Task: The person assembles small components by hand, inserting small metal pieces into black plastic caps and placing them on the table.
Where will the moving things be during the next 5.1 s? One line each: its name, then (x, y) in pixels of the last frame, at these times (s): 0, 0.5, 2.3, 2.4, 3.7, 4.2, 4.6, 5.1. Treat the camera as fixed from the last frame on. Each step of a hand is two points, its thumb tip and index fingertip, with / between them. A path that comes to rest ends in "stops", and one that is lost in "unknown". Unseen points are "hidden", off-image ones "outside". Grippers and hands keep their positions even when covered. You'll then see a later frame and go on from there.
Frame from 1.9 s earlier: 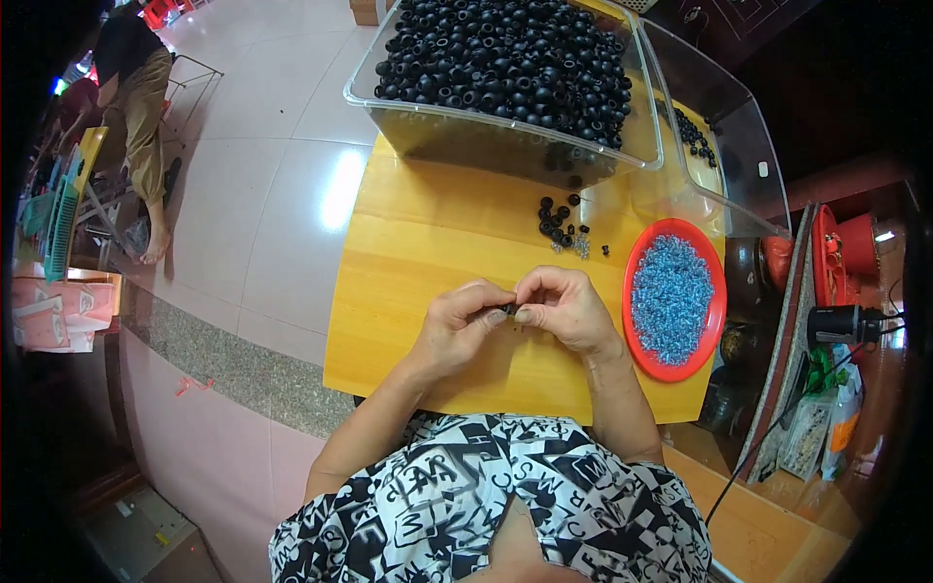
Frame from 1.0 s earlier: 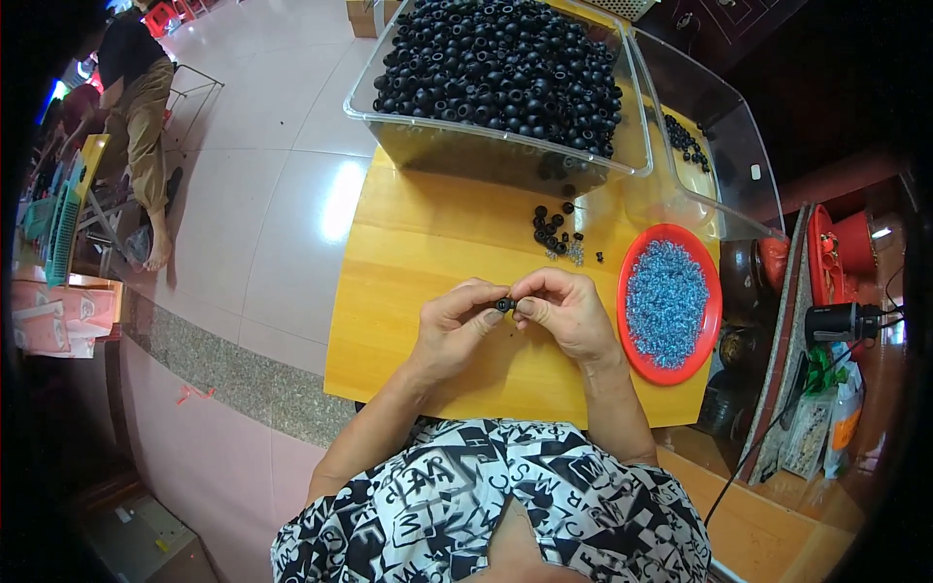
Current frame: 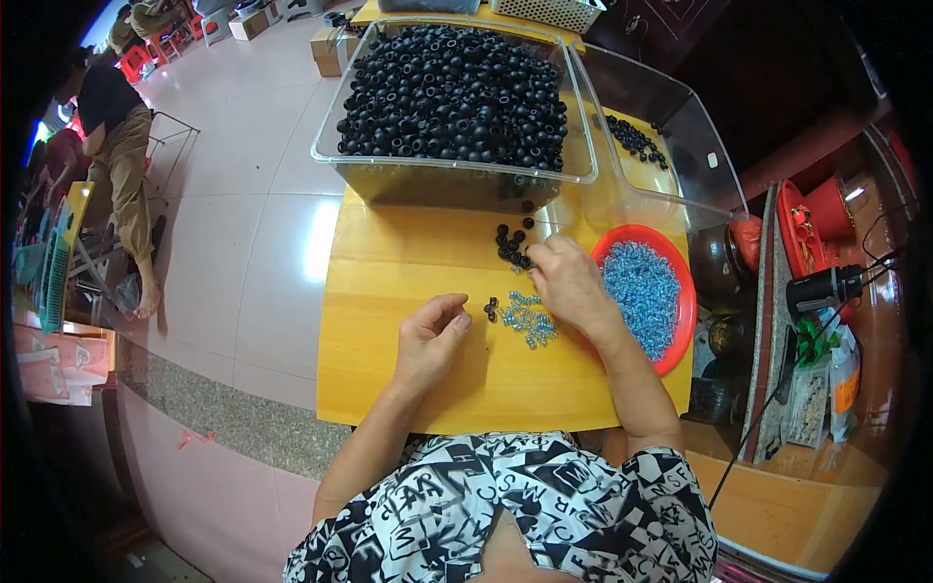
round black plastic cap: (525, 262) (493, 310) (462, 313) (461, 313) (469, 323) (476, 326) (473, 327) (455, 318)
small metal spring: hidden hidden (581, 292) (577, 294) (474, 327) (480, 322) (474, 325) (456, 317)
left hand: (467, 320)/(466, 300) (475, 325)/(477, 307) (453, 315)/(461, 302) (453, 315)/(461, 302) (464, 329)/(467, 312) (472, 338)/(470, 314) (477, 339)/(472, 319) (450, 324)/(451, 310)
right hand: (539, 270)/(540, 262) (508, 315)/(509, 302) (588, 296)/(586, 287) (587, 299)/(584, 289) (485, 332)/(481, 310) (494, 318)/(490, 299) (482, 327)/(482, 306) (582, 266)/(573, 254)

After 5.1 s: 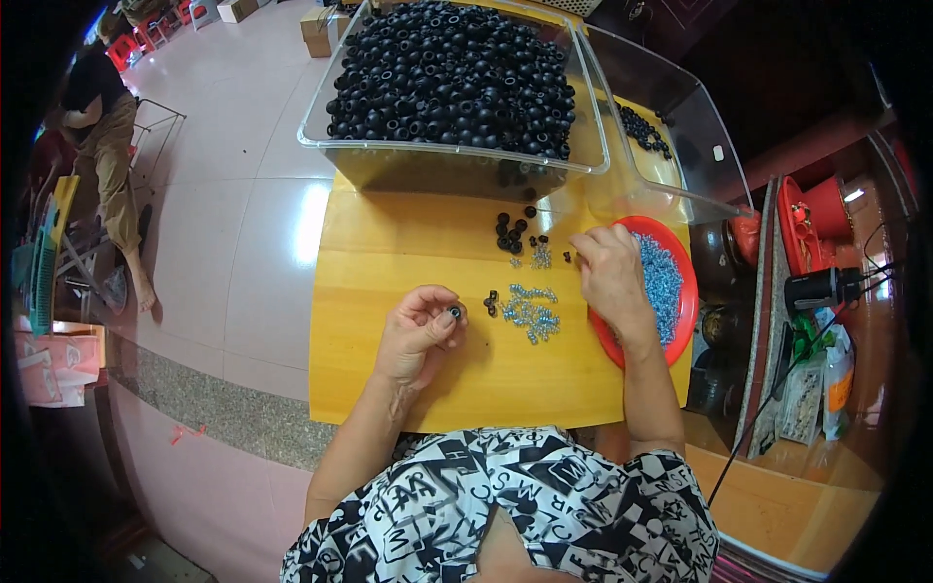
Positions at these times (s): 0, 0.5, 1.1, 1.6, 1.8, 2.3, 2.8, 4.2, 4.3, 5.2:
round black plastic cap: (453, 312) (463, 309) (471, 315) (473, 316) (473, 314) (474, 316) (475, 318) (481, 336) (480, 334) (482, 326)
small black plastic insert: (567, 257) (567, 256) (481, 312) (482, 312) (482, 313) (483, 314) (483, 315) (486, 334) (485, 333) (489, 325)
left hand: (449, 319)/(449, 305) (456, 317)/(460, 296) (463, 319)/(469, 305) stops
right hand: (585, 257)/(576, 245) (576, 262)/(570, 254) (492, 313)/(483, 302) (490, 316)/(488, 309) (489, 318)/(488, 309) (492, 315)/(488, 307) (488, 317)/(486, 312) (489, 341)/(491, 332) (487, 341)/(489, 332) (495, 331)/(493, 328)

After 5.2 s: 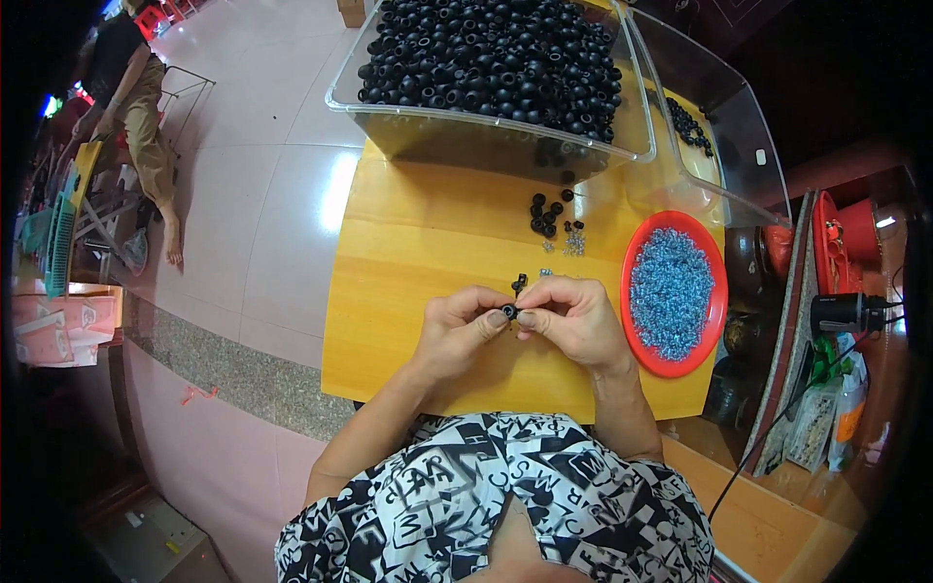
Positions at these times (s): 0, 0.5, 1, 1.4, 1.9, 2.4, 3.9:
round black plastic cap: (509, 310) (510, 316) (510, 329) (512, 322) (722, 168) hidden hidden
left hand: (506, 317)/(508, 304) (511, 322)/(513, 308) (506, 334)/(513, 319) (510, 328)/(515, 308) (498, 313)/(496, 291) (506, 272)/(514, 249) (482, 301)/(486, 281)
right hand: (522, 317)/(520, 314) (524, 321)/(517, 308) (523, 329)/(500, 327) (528, 323)/(503, 314) (717, 179)/(719, 164) (675, 294)/(678, 276) (646, 295)/(641, 291)

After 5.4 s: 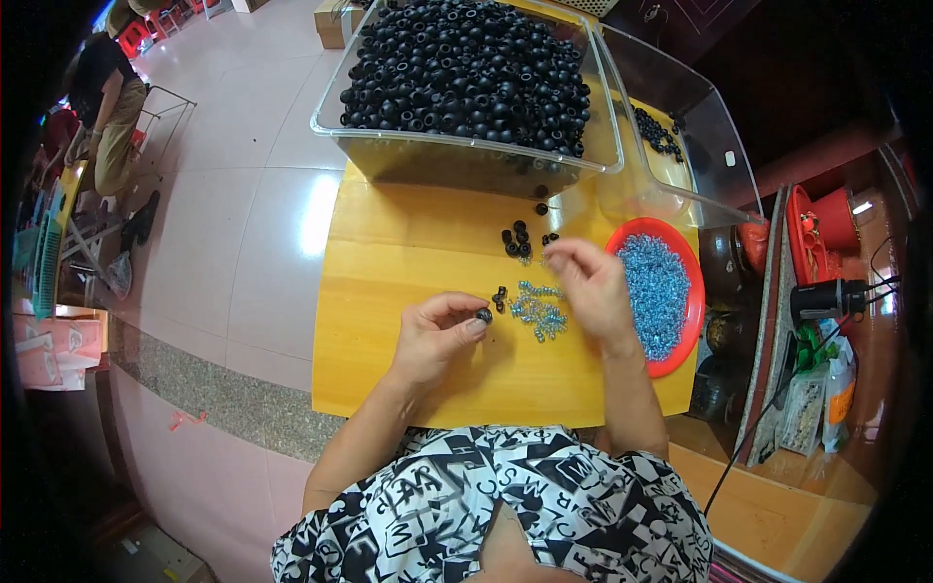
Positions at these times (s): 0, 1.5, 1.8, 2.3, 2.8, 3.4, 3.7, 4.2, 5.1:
small black plastic insert: (554, 236) (553, 241) hidden hidden hidden (491, 311) (491, 309) (493, 311) (486, 327)
right hand: (548, 263)/(549, 254) (560, 247)/(559, 245) (554, 260)/(551, 252) (557, 260)/(551, 245) (549, 267)/(542, 256) (498, 316)/(496, 306) (500, 314)/(498, 303) (500, 313)/(500, 305) (495, 328)/(494, 326)

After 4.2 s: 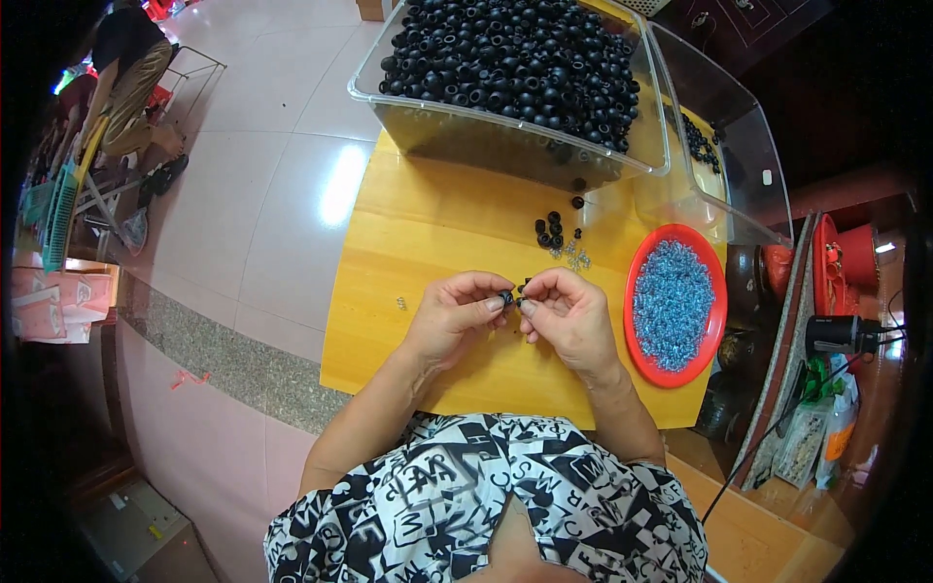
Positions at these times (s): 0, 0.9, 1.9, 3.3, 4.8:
round black plastic cap: (506, 297) (506, 310) (516, 322) (520, 308) (719, 194)
round black plastic cap: (577, 203) (577, 203) (577, 203) (577, 203) (516, 322)
left hand: (497, 304)/(505, 286) (499, 326)/(507, 311) (515, 333)/(522, 318) (520, 326)/(530, 299) (513, 329)/(522, 310)
right hand: (526, 305)/(526, 296) (519, 320)/(518, 318) (520, 328)/(524, 324) (541, 313)/(535, 307) (529, 316)/(529, 312)

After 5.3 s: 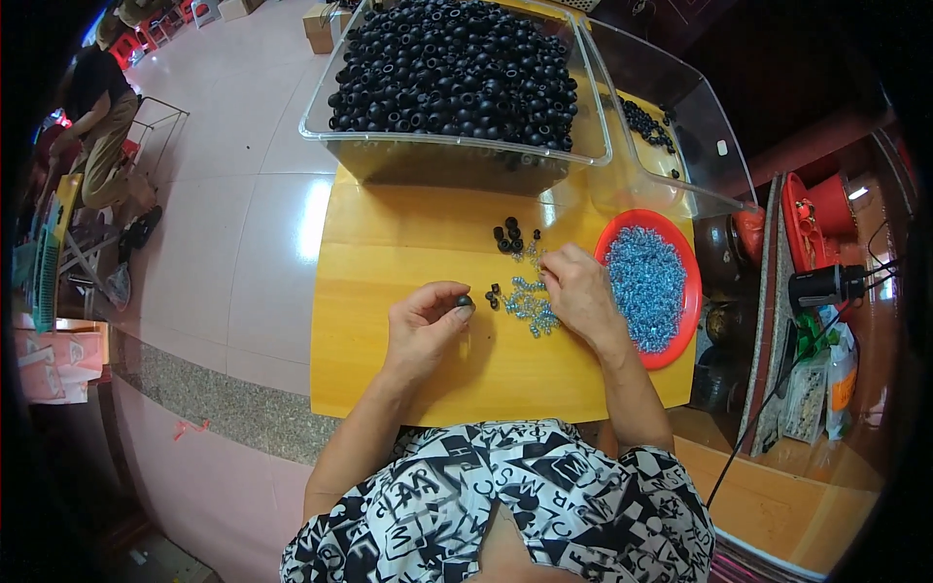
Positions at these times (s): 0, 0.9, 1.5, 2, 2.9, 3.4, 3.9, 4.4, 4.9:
round black plastic cap: (464, 302) (456, 293) (450, 290) (471, 305) (457, 298) (462, 298) (466, 303) (475, 310) (477, 315)
small black plastic insert: (536, 235) (536, 235) (536, 235) (536, 235) (536, 235) (514, 265) (485, 306) stops
small metal spring: (541, 264) (499, 302) (493, 304) (474, 309) (458, 297) (461, 297) (466, 303) hidden hidden
left hand: (468, 309)/(465, 290) (443, 292)/(463, 281) (437, 296)/(449, 279) (465, 313)/(465, 295) (452, 304)/(457, 284) (453, 303)/(460, 285) (458, 309)/(464, 291) (468, 315)/(471, 298) (476, 320)/(478, 310)
right hand: (549, 273)/(549, 263) (504, 308)/(509, 302) (499, 314)/(499, 301) (486, 316)/(488, 306) (554, 238)/(542, 227) (533, 266)/(528, 256) (492, 310)/(488, 294) (492, 314)/(489, 301) (491, 318)/(490, 314)

